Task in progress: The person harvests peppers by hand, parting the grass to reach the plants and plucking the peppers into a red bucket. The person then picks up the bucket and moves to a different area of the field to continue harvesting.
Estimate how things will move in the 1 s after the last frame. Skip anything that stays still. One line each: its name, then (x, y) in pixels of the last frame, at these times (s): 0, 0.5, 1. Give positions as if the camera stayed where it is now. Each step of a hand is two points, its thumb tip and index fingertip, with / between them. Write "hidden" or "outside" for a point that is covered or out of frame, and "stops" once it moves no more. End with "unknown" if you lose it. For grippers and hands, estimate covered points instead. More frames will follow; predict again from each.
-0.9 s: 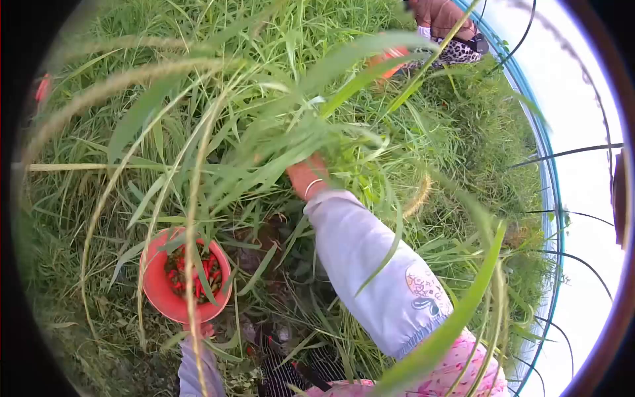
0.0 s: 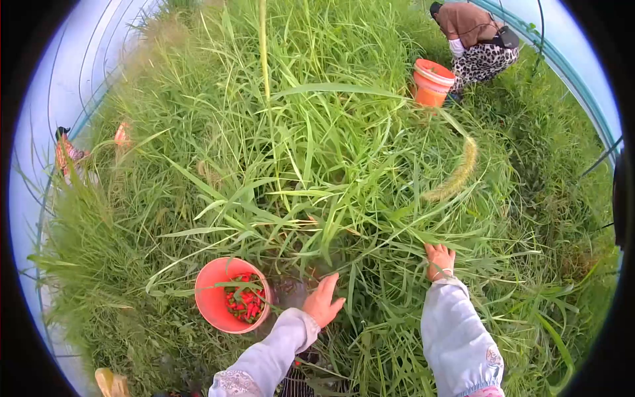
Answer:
left hand: (343, 301)/(336, 274) (397, 261)/(404, 241) (326, 259)/(340, 248)
right hand: (426, 262)/(426, 244) (353, 260)/(351, 252) (376, 266)/(376, 243)

